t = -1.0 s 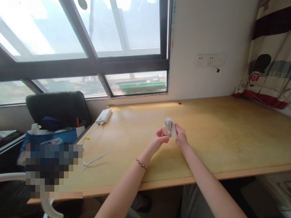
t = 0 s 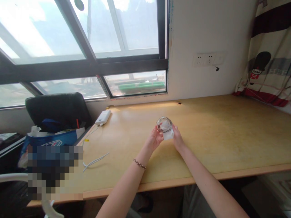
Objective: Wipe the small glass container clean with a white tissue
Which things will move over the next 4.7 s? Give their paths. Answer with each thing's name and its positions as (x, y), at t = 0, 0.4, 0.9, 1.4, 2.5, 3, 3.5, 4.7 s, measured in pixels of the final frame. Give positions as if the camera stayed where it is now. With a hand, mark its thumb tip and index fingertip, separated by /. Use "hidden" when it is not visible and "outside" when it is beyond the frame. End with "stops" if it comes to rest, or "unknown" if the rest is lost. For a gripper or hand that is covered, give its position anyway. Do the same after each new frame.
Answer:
small clear glass container: (165, 125) (165, 127) (173, 123) (168, 126) (167, 134) (166, 137) (169, 133) (160, 135)
white tissue: (168, 133) (167, 134) (168, 127) (156, 126) (158, 132) (158, 128) (162, 129) (153, 129)
left hand: (158, 127)/(162, 124) (158, 126)/(164, 127) (164, 131)/(165, 129) (161, 128)/(162, 126) (158, 126)/(164, 133) (160, 128)/(159, 127) (163, 129)/(162, 129) (154, 127)/(154, 128)
right hand: (173, 125)/(168, 123) (174, 125)/(168, 124) (175, 125)/(174, 126) (171, 129)/(168, 129) (171, 129)/(166, 135) (168, 131)/(165, 138) (172, 129)/(171, 135) (168, 130)/(165, 136)

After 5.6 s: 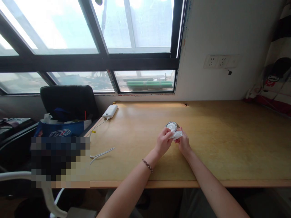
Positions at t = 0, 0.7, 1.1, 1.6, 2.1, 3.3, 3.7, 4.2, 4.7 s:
small clear glass container: (172, 128) (166, 129) (166, 127) (169, 129) (172, 128) (170, 131) (171, 130) (171, 128) (173, 130)
white tissue: (175, 133) (162, 129) (163, 128) (161, 124) (168, 127) (163, 125) (165, 124) (171, 128) (173, 126)
left hand: (174, 136)/(175, 137) (162, 126)/(164, 127) (159, 124)/(164, 124) (161, 125)/(165, 126) (168, 129)/(171, 128) (168, 131)/(168, 133) (168, 130)/(172, 128) (171, 130)/(172, 137) (176, 137)/(177, 129)
right hand: (181, 128)/(178, 134) (170, 135)/(170, 134) (169, 134)/(173, 123) (166, 138)/(174, 123) (169, 134)/(177, 121) (168, 138)/(168, 127) (168, 136)/(170, 126) (170, 134)/(177, 122) (170, 135)/(174, 124)

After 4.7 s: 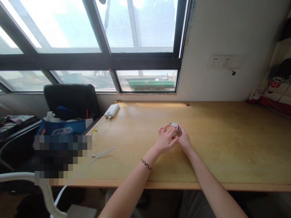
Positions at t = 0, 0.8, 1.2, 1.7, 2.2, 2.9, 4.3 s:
small clear glass container: (175, 130) (174, 129) (171, 130) (175, 126) (175, 127) (184, 122) (211, 117)
white tissue: (175, 126) (171, 127) (171, 130) (158, 125) (164, 135) (166, 132) (167, 131)
left hand: (178, 138)/(179, 129) (173, 132)/(171, 133) (174, 134)/(171, 135) (160, 123)/(158, 118) (168, 126)/(171, 129) (170, 129)/(170, 130) (170, 130)/(169, 127)
right hand: (171, 135)/(176, 124) (171, 135)/(176, 124) (170, 137)/(174, 124) (173, 134)/(179, 122) (171, 136)/(177, 123) (181, 128)/(183, 127) (186, 123)/(184, 122)

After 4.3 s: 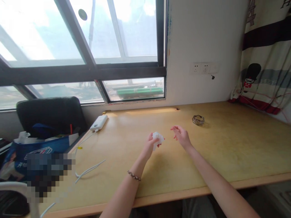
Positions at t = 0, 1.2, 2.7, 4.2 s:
white tissue: (157, 139) (162, 144) (163, 138) (161, 134)
right hand: (174, 128)/(173, 128) (167, 138)/(168, 133) (168, 138)/(166, 136) (173, 133)/(173, 132)

